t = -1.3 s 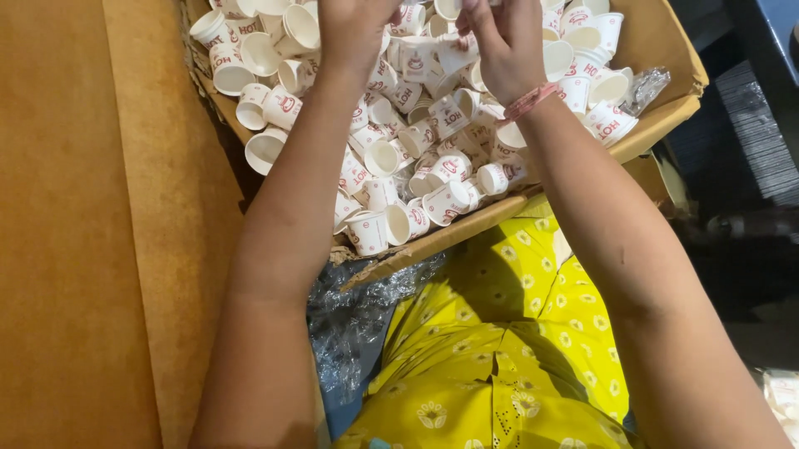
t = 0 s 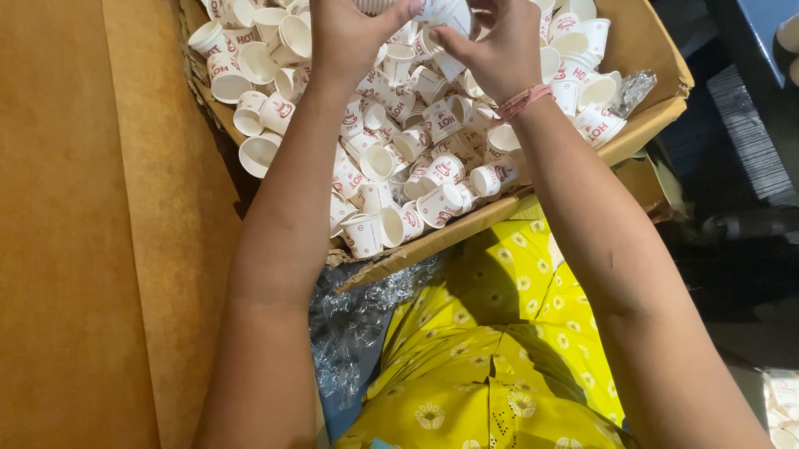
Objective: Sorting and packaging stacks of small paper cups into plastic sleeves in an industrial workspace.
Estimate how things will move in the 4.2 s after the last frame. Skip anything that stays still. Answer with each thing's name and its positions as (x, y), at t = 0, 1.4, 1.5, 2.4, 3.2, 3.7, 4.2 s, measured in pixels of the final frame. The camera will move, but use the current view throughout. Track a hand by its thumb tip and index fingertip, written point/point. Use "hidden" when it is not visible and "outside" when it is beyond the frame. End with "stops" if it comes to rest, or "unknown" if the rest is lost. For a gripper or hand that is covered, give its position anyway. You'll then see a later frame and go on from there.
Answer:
long stack of white paper cups: (412, 7) (362, 6) (354, 5) (401, 12) (401, 8) (423, 10) (407, 35)
right hand: (432, 33)/outside (453, 43)/outside (456, 57)/(451, 26) (435, 34)/outside (437, 26)/outside (443, 27)/outside (430, 38)/outside

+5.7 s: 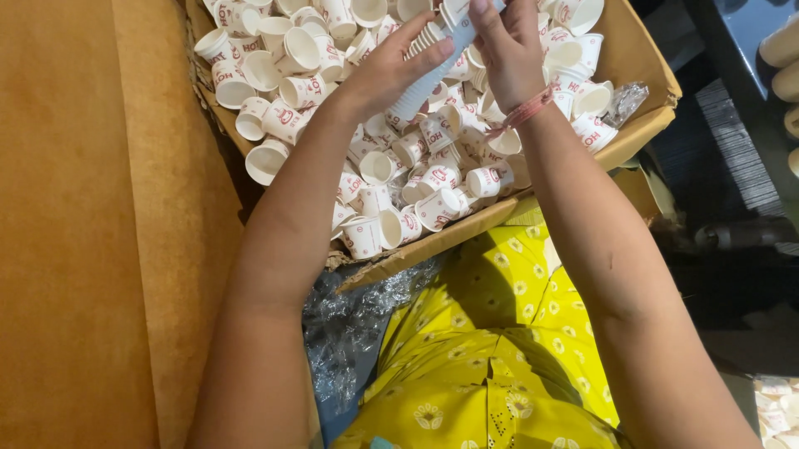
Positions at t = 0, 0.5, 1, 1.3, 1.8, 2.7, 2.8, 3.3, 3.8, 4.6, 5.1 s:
long stack of white paper cups: (434, 62) (457, 64) (442, 67) (435, 71) (376, 35) (438, 42) (439, 41) (451, 54) (533, 118) outside outside
left hand: (446, 50)/(439, 18) (456, 48)/(460, 44) (453, 57)/(450, 23) (442, 41)/(454, 33) outside/(352, 9) (444, 71)/(437, 6) (447, 74)/(440, 7) (438, 25)/(460, 9) (451, 29)/(495, 48) (465, 74)/(472, 73) (413, 71)/(419, 85)
right hand: (486, 2)/outside outside (502, 5)/outside (461, 33)/outside (402, 185)/(381, 167) (469, 62)/(448, 15) (474, 65)/(449, 9) (416, 132)/outside (473, 181)/(589, 103) outside outside

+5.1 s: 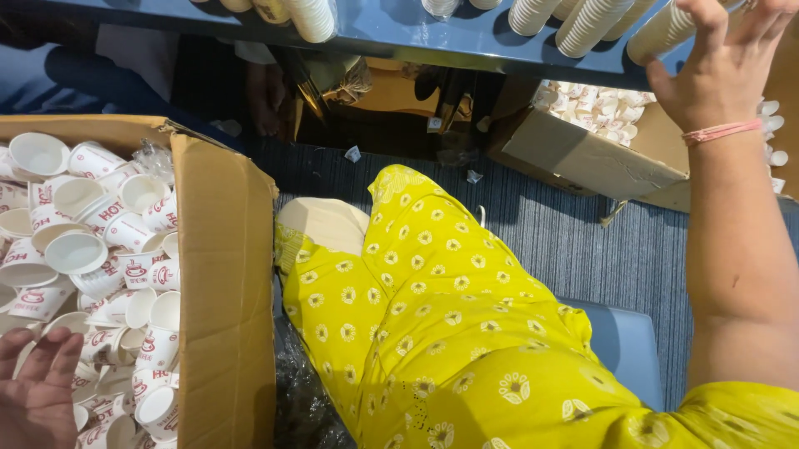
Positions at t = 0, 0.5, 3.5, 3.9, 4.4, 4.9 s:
right hand: (678, 72)/(698, 25) (672, 62)/(729, 1) (74, 335)/(82, 318) unknown

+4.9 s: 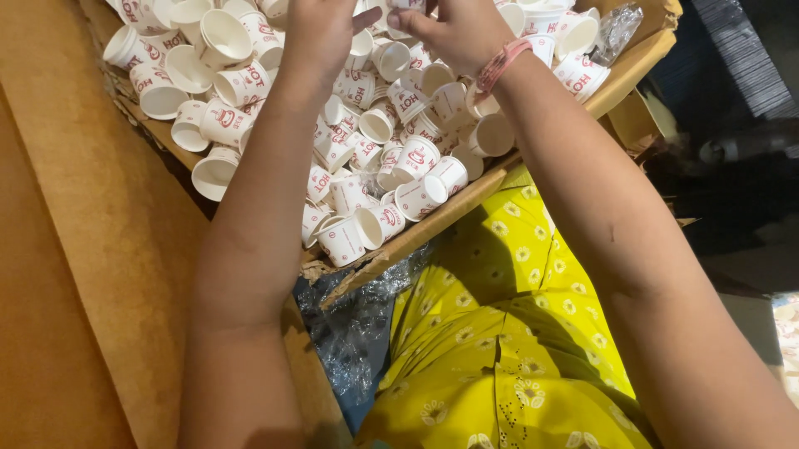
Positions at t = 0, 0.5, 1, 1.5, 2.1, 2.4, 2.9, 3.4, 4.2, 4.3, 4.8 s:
right hand: (391, 20)/(404, 15) (411, 23)/(418, 6) (476, 13)/outside (443, 33)/outside (332, 5)/outside (336, 19)/outside (400, 49)/(381, 31) outside outside outside outside

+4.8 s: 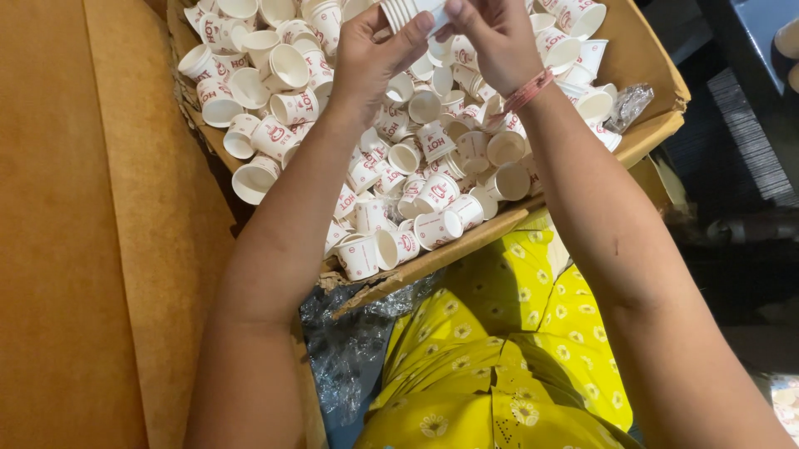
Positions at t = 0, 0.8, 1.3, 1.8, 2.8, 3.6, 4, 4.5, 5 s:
short stack of white paper cups: (417, 11) outside (457, 20) outside (446, 8) (439, 7) outside outside outside
few nested white paper cups with red logo: hidden hidden outside outside (469, 9) (463, 8) hidden hidden hidden
left hand: (421, 19)/(424, 16) outside (460, 33)/(459, 17) (431, 9)/outside (448, 28)/(437, 4) (439, 15)/(435, 0) outside (425, 3)/outside outside
right hand: (459, 1)/(451, 1) (463, 47)/(449, 23) (523, 9)/outside (456, 29)/outside (446, 38)/outside (449, 31)/outside (463, 89)/(461, 69) (463, 17)/outside (469, 44)/outside

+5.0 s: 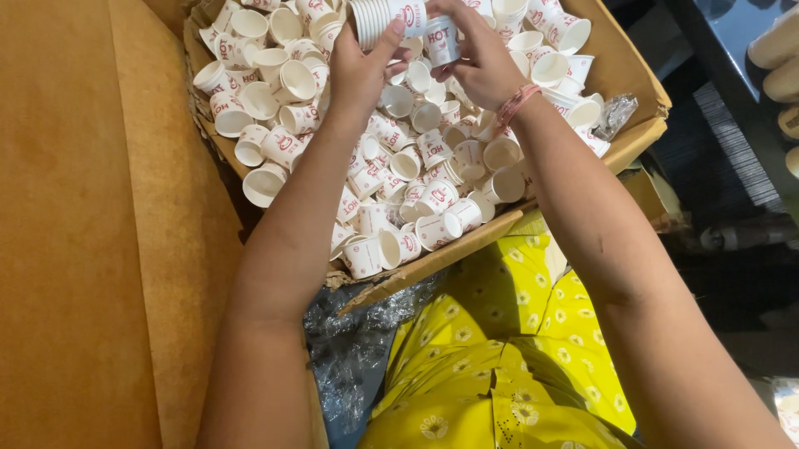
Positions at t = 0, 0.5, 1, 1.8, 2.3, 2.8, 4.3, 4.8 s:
short stack of white paper cups: (390, 19) (394, 18) (408, 19) (426, 31) (424, 31) (314, 8) (433, 8) (475, 24)
few nested white paper cups with red HOT print: (441, 40) (459, 16) (461, 16) (450, 33) (451, 31) hidden hidden hidden
white paper cup with red print: hidden hidden hidden hidden (429, 114) (428, 116) outside (511, 18)
left hand: (397, 23)/(391, 17) (402, 20)/(399, 17) (417, 28)/(409, 21) (427, 38)/(416, 26) (421, 37)/(416, 33) outside (444, 20)/(442, 24) (478, 41)/(471, 30)
right hand: (451, 65)/(435, 5) (456, 41)/outside (450, 34)/outside (436, 55)/(437, 10) (440, 48)/(441, 8) (437, 118)/(412, 93) outside (511, 25)/outside

